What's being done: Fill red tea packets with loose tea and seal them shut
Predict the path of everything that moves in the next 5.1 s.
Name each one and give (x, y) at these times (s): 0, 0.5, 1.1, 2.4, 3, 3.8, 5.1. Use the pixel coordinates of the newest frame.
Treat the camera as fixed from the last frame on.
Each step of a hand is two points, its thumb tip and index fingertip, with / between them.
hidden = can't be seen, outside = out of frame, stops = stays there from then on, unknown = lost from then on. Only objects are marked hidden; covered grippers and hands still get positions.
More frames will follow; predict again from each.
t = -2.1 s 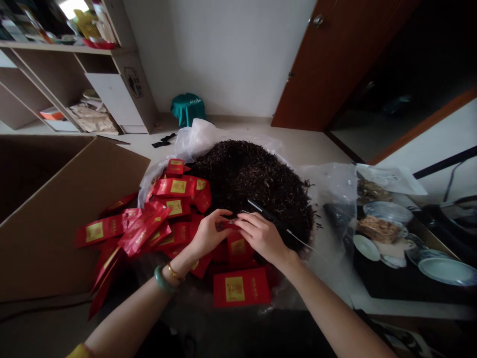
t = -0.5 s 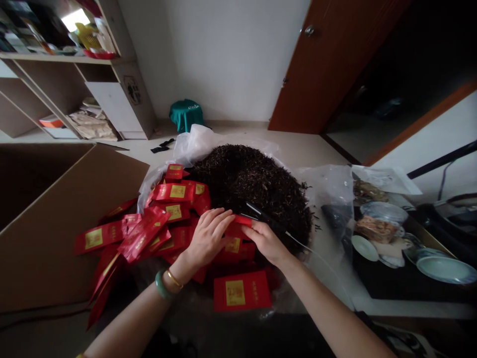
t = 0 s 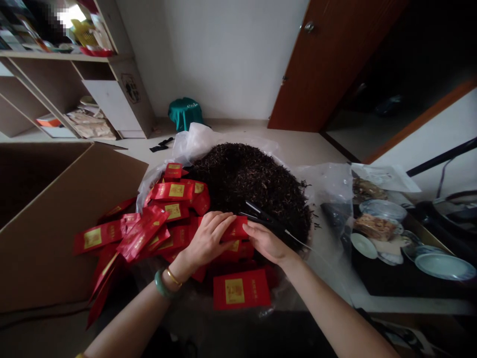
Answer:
red tea packet: (233, 228) (233, 227) (225, 221) (222, 220) (221, 219) (227, 224) (221, 221)
left hand: (236, 239)/(238, 216) (235, 238)/(236, 214) (230, 228)/(228, 209) (226, 224)/(224, 208) (227, 224)/(223, 208) (229, 230)/(229, 212) (229, 226)/(222, 211)
right hand: (242, 225)/(228, 225) (248, 215)/(229, 226) (258, 206)/(242, 213) unknown

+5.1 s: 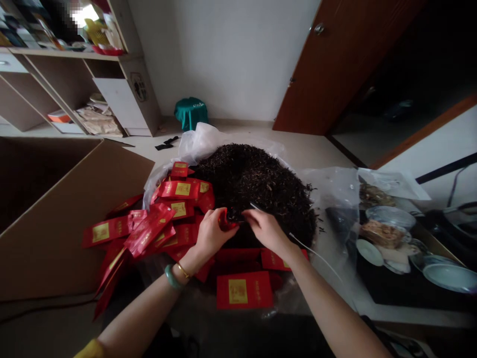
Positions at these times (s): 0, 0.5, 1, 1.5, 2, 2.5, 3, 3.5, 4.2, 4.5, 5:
red tea packet: (227, 221) (226, 222) (230, 222) (232, 224) (232, 223) (230, 225) (230, 227) (225, 224) (229, 228) (232, 224) (236, 239)
left hand: (234, 226)/(227, 211) (232, 226)/(227, 209) (234, 229)/(231, 212) (234, 232)/(234, 215) (234, 229)/(233, 214) (233, 229)/(230, 208) (237, 232)/(230, 206) (236, 228)/(216, 200) (236, 232)/(221, 201) (242, 230)/(238, 216) (236, 221)/(234, 220)
right hand: (247, 219)/(237, 216) (241, 246)/(233, 239) (251, 221)/(244, 213) (244, 221)/(236, 220) (242, 222)/(239, 224) (229, 239)/(232, 223) (242, 224)/(236, 224) (246, 223)/(243, 213) (240, 231)/(236, 225) (245, 223)/(239, 225) (244, 220)/(243, 222)

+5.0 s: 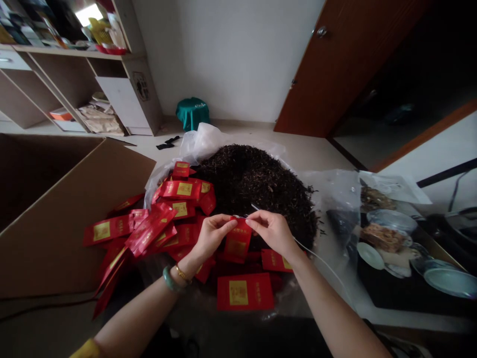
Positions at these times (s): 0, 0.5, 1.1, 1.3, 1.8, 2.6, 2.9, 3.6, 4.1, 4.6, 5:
black handheld heat sealer: (256, 209) (256, 209) (256, 209) (256, 209) (268, 222) (259, 222) (250, 227) (252, 228) (253, 226) (258, 216) (269, 215)
left hand: (238, 221)/(235, 221) (238, 223)/(234, 222) (243, 228)/(236, 227) (249, 242)/(244, 232) (247, 234)/(242, 231) (249, 235)/(242, 233) (250, 241)/(244, 238) (250, 241)/(245, 236) (251, 241)/(244, 236) (244, 227)/(239, 227) (237, 220)/(237, 228)
right hand: (245, 221)/(245, 223) (242, 224)/(240, 223) (241, 222)/(240, 227) (239, 225)/(238, 231) (261, 222)/(261, 208) (257, 228)/(255, 213) (250, 232)/(245, 223) (252, 236)/(249, 220) (253, 232)/(249, 222) (257, 224)/(255, 211) (261, 215)/(259, 209)

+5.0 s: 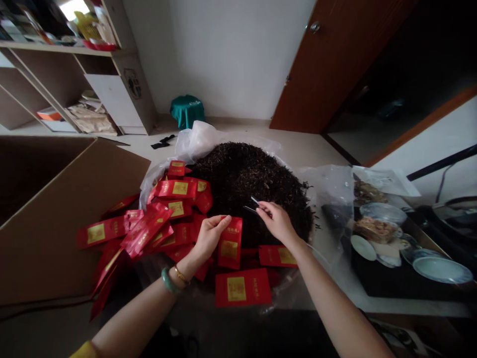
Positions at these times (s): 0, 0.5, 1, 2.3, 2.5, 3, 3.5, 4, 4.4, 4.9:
red tea packet: (230, 243) (240, 248) (198, 204) (159, 200) stops
red tea packet: (280, 256) (280, 256) (280, 257) (238, 240) (238, 236) (245, 224) (245, 228) (244, 230) (242, 231) (242, 234)
left hand: (233, 217)/(233, 226) (234, 219)/(235, 236) (200, 201)/(206, 201) (238, 228)/(240, 226) (236, 229)/(241, 226) (232, 223)/(235, 223) (239, 233)/(239, 218) (240, 239)/(239, 220) (238, 236)/(243, 217) (237, 240)/(242, 221)
right hand: (257, 212)/(255, 206) (242, 223)/(244, 228) (264, 250)/(260, 241) (247, 223)/(246, 227) (244, 227)/(247, 236) (243, 227)/(239, 223) (240, 227)/(234, 231) (241, 223)/(236, 232) (243, 221)/(234, 226) (241, 223)/(229, 227)

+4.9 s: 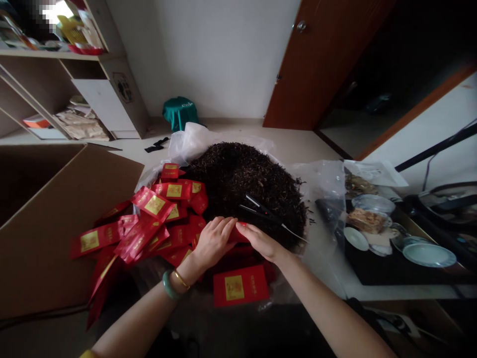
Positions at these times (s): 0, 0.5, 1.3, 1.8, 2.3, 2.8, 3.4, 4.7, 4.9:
red tea packet: (236, 233) (236, 233) (236, 230) (231, 225) stops
left hand: (233, 239)/(237, 220) (227, 237)/(236, 221) (229, 234)/(235, 216) (227, 230)/(232, 216) stops

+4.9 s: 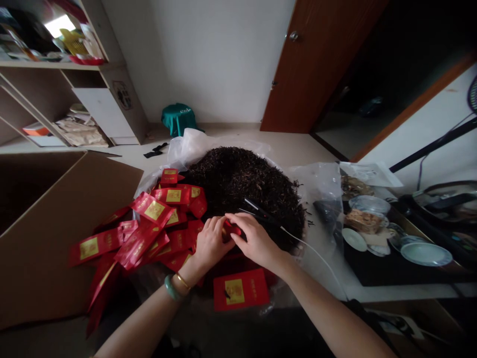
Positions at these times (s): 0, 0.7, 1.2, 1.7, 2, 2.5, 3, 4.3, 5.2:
red tea packet: (231, 230) (231, 228) (230, 233) (227, 230) (222, 229) (222, 225) (222, 222) (223, 219) (229, 231)
left hand: (229, 234)/(228, 218) (231, 236)/(231, 220) (227, 239)/(231, 225) (231, 238)/(229, 222) (230, 231)/(224, 220) (228, 229)/(222, 218) (227, 229)/(220, 217) (229, 230)/(221, 212) (236, 230)/(233, 224)
right hand: (234, 233)/(222, 214) (234, 232)/(227, 213) (227, 241)/(227, 207) (242, 217)/(238, 201) (238, 239)/(229, 224) (237, 249)/(228, 233) (244, 221)/(237, 216) (227, 216)/(226, 222) (230, 220)/(237, 228)

